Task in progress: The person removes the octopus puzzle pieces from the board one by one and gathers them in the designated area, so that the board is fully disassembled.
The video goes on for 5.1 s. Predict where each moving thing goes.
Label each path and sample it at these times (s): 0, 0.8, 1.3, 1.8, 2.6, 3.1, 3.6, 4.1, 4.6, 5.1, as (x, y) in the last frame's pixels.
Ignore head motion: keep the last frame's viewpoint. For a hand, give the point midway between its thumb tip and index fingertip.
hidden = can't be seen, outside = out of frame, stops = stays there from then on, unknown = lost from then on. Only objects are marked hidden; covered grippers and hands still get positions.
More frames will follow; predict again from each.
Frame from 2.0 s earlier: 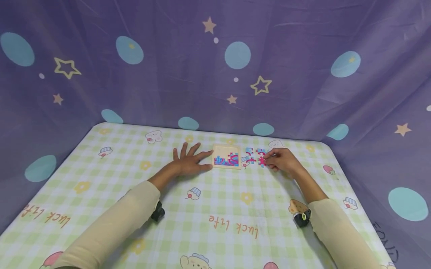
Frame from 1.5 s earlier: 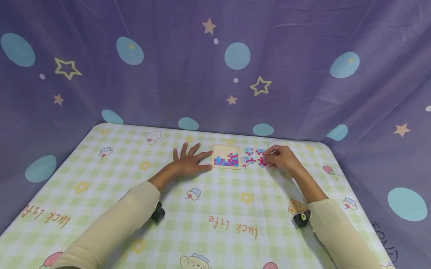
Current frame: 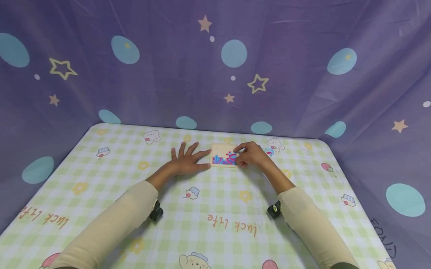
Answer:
pink and blue side-edge puzzle piece: (232, 155) (232, 155) (231, 155) (231, 154) (249, 154) (266, 156) (271, 158) stops
right hand: (230, 157) (232, 156) (232, 156) (229, 156) (248, 152) (264, 153) (270, 158) (270, 160) (263, 155) (243, 155)

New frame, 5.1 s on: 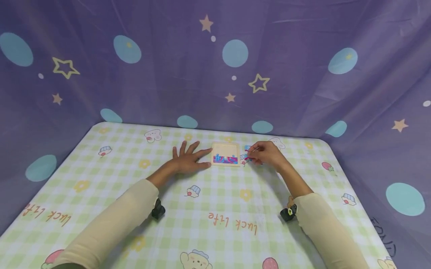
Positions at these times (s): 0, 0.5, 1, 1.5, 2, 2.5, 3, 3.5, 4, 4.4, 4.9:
blue and purple corner puzzle piece: (217, 158) (217, 158) (217, 158) (217, 158) (218, 159) (218, 159) (218, 158) (219, 157) (222, 157) (227, 156) (240, 156)
right hand: (244, 154) (230, 157) (219, 160) (218, 160) (217, 158) (218, 157) (218, 156) (218, 156) (221, 157) (227, 156) (240, 155)

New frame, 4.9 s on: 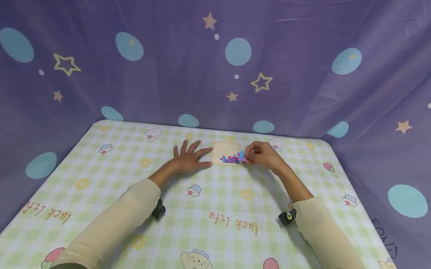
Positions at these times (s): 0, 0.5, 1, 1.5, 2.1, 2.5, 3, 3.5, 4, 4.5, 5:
blue and purple corner puzzle piece: (241, 155) (250, 162) (249, 168) stops
right hand: (241, 154) (250, 161) (249, 168) (248, 167) (241, 159) (230, 159) (225, 161) (225, 162) (225, 161) (226, 159) (227, 157)

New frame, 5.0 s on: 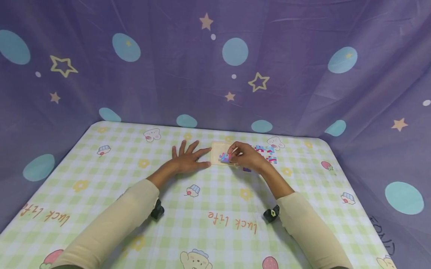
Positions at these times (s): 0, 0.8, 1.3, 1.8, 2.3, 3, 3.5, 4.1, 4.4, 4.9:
purple and blue edge puzzle piece: (224, 158) (248, 157) (256, 165) (261, 168) stops
right hand: (225, 157) (249, 156) (255, 164) (260, 169) (260, 169) (256, 164) (247, 160) (235, 159) (231, 159) (228, 160)

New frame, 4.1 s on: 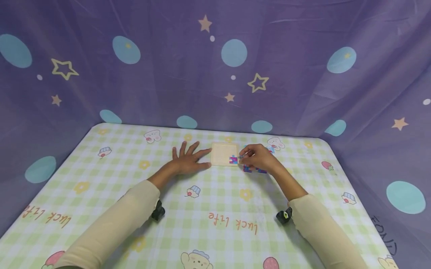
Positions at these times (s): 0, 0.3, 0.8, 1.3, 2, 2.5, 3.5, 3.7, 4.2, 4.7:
magenta and blue corner puzzle piece: (233, 160) (233, 160) (233, 160) (233, 160) (235, 158) (249, 157) (275, 169) stops
right hand: (235, 159) (231, 160) (229, 160) (228, 161) (232, 153) (245, 154) (271, 164) stops

